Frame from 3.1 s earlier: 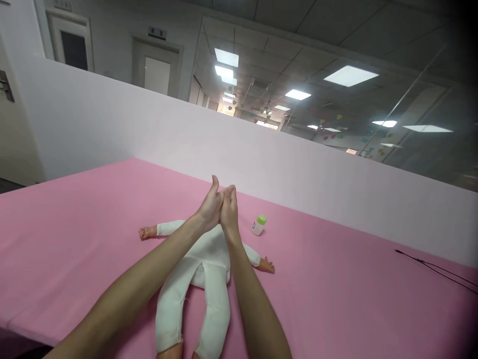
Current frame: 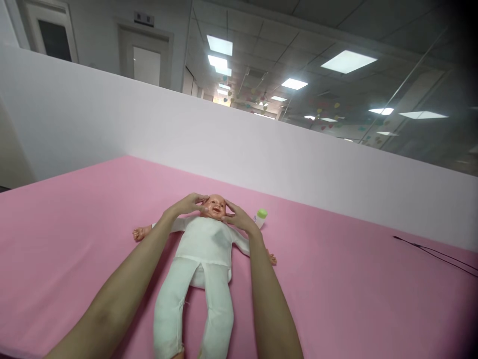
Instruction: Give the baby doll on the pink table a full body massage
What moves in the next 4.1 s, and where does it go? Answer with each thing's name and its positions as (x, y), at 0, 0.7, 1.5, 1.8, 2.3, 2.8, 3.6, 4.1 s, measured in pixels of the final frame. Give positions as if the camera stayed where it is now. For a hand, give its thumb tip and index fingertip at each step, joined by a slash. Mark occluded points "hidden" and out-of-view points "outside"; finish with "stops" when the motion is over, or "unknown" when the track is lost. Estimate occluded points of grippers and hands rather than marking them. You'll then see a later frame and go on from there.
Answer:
right hand: (219, 218)/(221, 198) (218, 217)/(220, 198) (227, 216)/(228, 205) (228, 231)/(224, 227) (258, 242)/(264, 251) unknown

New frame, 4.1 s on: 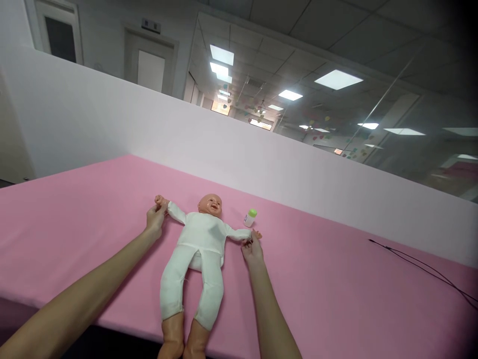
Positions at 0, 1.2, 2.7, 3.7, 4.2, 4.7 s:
left hand: (171, 199)/(169, 205) (183, 207)/(181, 205) (189, 212)/(190, 209) (182, 204)/(180, 205) (195, 228)/(198, 222) (173, 199)/(173, 206)

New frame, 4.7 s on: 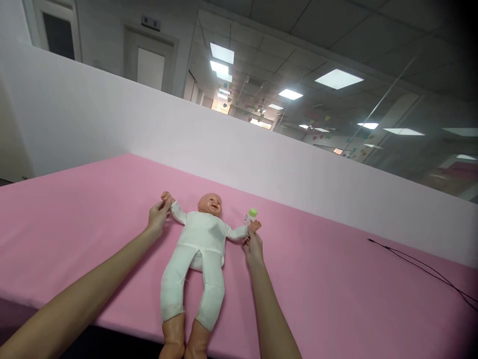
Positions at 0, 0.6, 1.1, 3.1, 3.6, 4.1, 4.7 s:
left hand: (174, 199)/(173, 205) (196, 230)/(199, 225) (163, 204)/(158, 204) (214, 177)/(237, 166) (223, 180)/(240, 168) unknown
right hand: (247, 224)/(247, 228) (218, 244)/(218, 233) unknown

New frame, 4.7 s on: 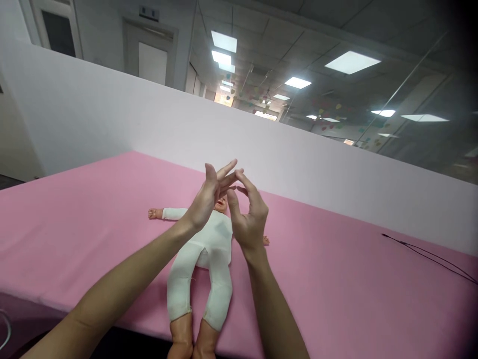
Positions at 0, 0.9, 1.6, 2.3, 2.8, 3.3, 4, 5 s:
left hand: (211, 163)/(237, 157) (204, 219)/(208, 219) (195, 213)/(197, 213) (185, 213)/(181, 203) (202, 224)/(206, 211) (175, 210)/(164, 209) (178, 192)/(171, 189) (176, 239)/(184, 235)
right hand: (229, 190)/(233, 169) (232, 223)/(228, 220) (239, 225)/(235, 219) (238, 229)/(246, 225) (222, 229)/(225, 217) (257, 230)/(263, 236) (246, 217)/(247, 212) (236, 254)/(236, 248)

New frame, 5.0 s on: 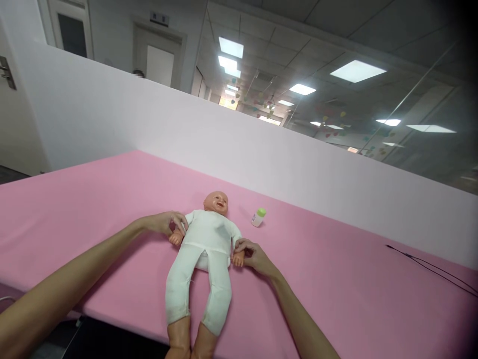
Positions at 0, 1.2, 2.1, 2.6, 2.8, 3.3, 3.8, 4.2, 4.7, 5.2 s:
left hand: (177, 241)/(185, 236) (183, 227)/(188, 216) (177, 240)/(186, 234) (203, 196)/(198, 203) (201, 197)/(198, 202) (181, 234)/(190, 228) (201, 197)/(194, 205) (183, 227)/(190, 220) (175, 207)/(172, 198) (159, 206)/(155, 210)
right hand: (237, 260)/(237, 253) (240, 241)/(239, 233) (236, 260)/(235, 252) (235, 213)/(233, 216) (237, 214)/(235, 215) (235, 249)/(233, 239) (236, 214)/(234, 216) (238, 242)/(234, 232) (257, 236)/(258, 236) (261, 238)/(261, 246)

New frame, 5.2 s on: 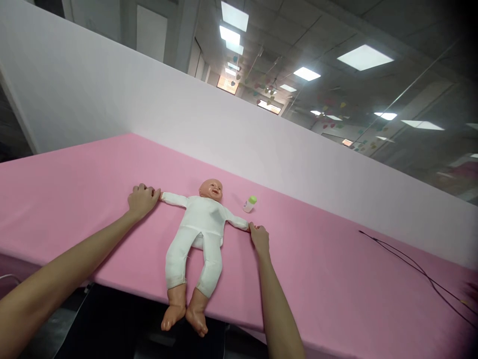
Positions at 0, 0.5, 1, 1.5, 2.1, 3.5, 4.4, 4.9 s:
left hand: (157, 191)/(153, 195) (242, 193)/(243, 197) (241, 190)/(251, 197) (226, 195)/(240, 189) (189, 207)/(223, 208) (208, 215)/(204, 201) (204, 210)/(197, 198) (216, 222)/(214, 206)
right hand: (251, 223)/(251, 229) (255, 210)/(252, 210) (255, 210)/(253, 198) (224, 208)/(231, 189) (192, 212)/(202, 185) (212, 218)/(220, 208) (214, 212)/(222, 207) (203, 221)/(202, 204)

